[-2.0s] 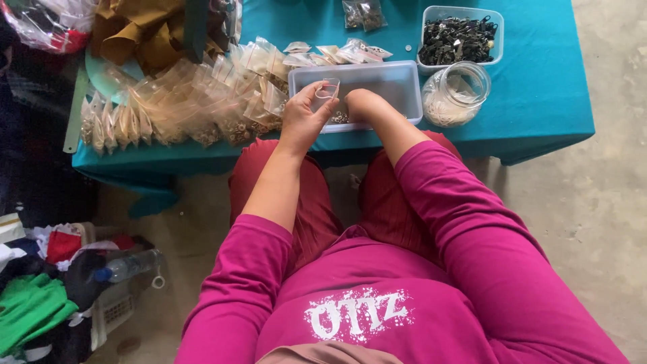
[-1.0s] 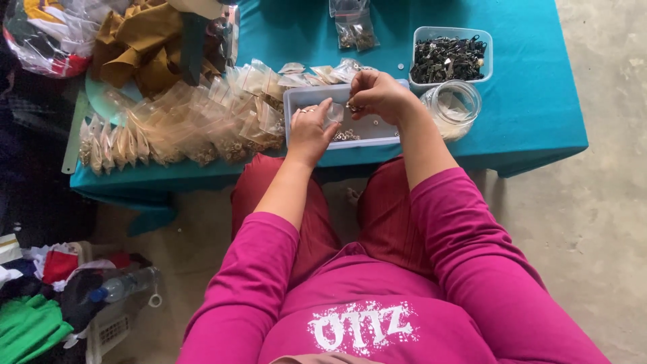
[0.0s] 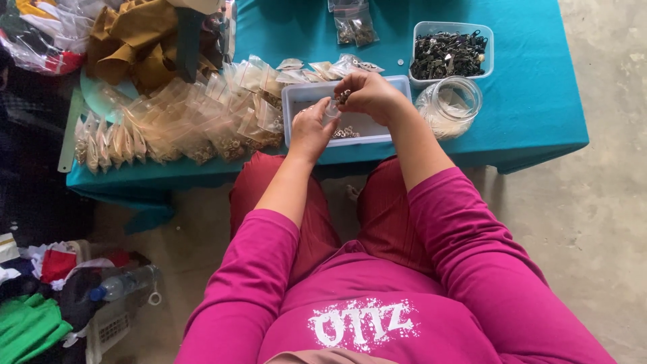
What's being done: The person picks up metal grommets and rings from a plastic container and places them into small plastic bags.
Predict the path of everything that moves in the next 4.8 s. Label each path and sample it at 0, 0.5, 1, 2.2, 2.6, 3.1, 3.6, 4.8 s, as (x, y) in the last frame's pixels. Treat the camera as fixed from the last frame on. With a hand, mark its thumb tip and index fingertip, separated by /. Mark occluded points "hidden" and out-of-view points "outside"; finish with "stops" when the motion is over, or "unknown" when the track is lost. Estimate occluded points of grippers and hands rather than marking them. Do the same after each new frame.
left hand: (339, 119)/(330, 99) (337, 118)/(328, 97) (335, 116)/(326, 96) (309, 96)/(294, 79) (312, 96)/(297, 79) (318, 96)/(304, 79) (317, 98)/(304, 80) (339, 119)/(330, 97)
right hand: (343, 107)/(334, 90) (336, 98)/(328, 96) (334, 97)/(320, 89) (342, 115)/(335, 112) (341, 123)/(339, 123) (336, 123)/(342, 120) (341, 138)/(345, 129) (359, 102)/(353, 91)

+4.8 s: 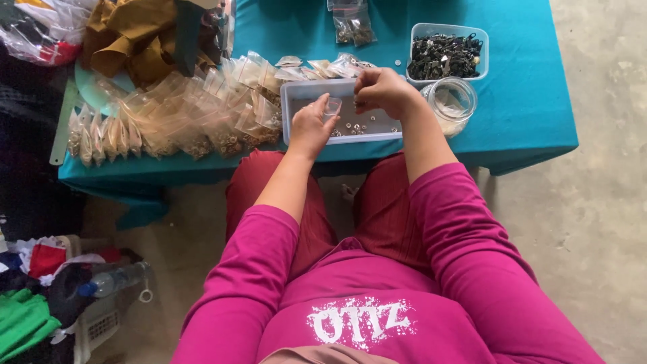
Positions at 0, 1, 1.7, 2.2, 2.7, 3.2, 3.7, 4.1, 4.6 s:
left hand: (337, 117)/(328, 95) (338, 118)/(332, 98) (333, 106)/(322, 84) (325, 101)/(313, 80) (327, 102)/(315, 80) (327, 103)/(316, 82) (336, 117)/(326, 93) (339, 121)/(327, 92) (339, 120)/(326, 86)
right hand: (357, 100)/(351, 90) (337, 101)/(329, 98) (359, 120)/(355, 117) (327, 129)/(325, 125) (343, 131)/(356, 118) (349, 138)/(353, 130) (359, 123)/(349, 121) (344, 104)/(341, 99) (340, 103)/(334, 101)

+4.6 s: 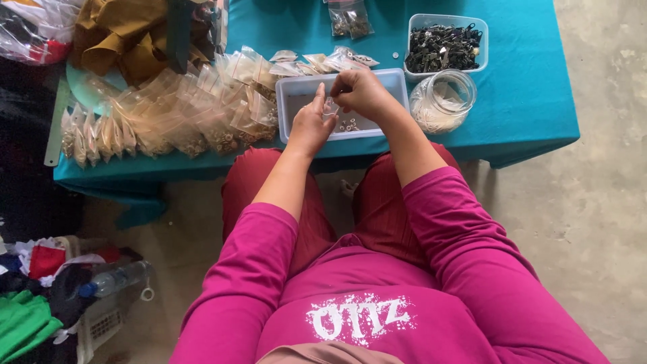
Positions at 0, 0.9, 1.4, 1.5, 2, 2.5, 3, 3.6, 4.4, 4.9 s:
left hand: (336, 117)/(323, 82) (318, 95)/(292, 68) (307, 93)/(277, 67) (306, 93)/(276, 67) (310, 91)/(280, 68) (308, 92)/(281, 68) (313, 94)/(284, 69) (333, 121)/(323, 87) (336, 121)/(330, 93) (335, 121)/(331, 93)
right hand: (337, 100)/(331, 97) (347, 93)/(335, 92) (328, 132)/(324, 131) (330, 131)/(328, 132) (345, 130)/(347, 125) (346, 132)/(356, 127) (351, 134)/(356, 127) (355, 110)/(350, 104) (335, 99)/(337, 91) (339, 102)/(332, 97)

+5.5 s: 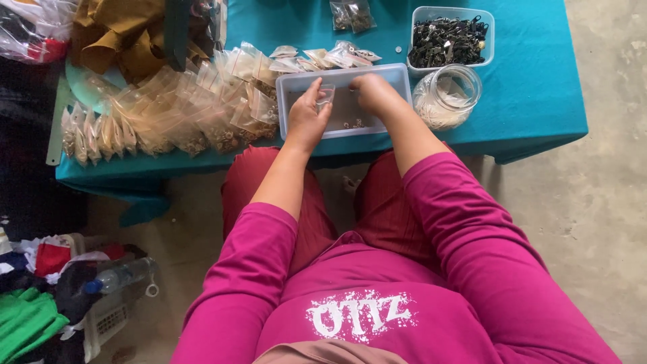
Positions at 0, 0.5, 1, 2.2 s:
left hand: (328, 107)/(321, 80) (324, 100)/(314, 72) (318, 92)/(304, 67) (319, 93)/(305, 66)
right hand: (361, 94)/(350, 89) (351, 124)/(353, 120) (331, 128)/(332, 131) (354, 125)/(364, 117)

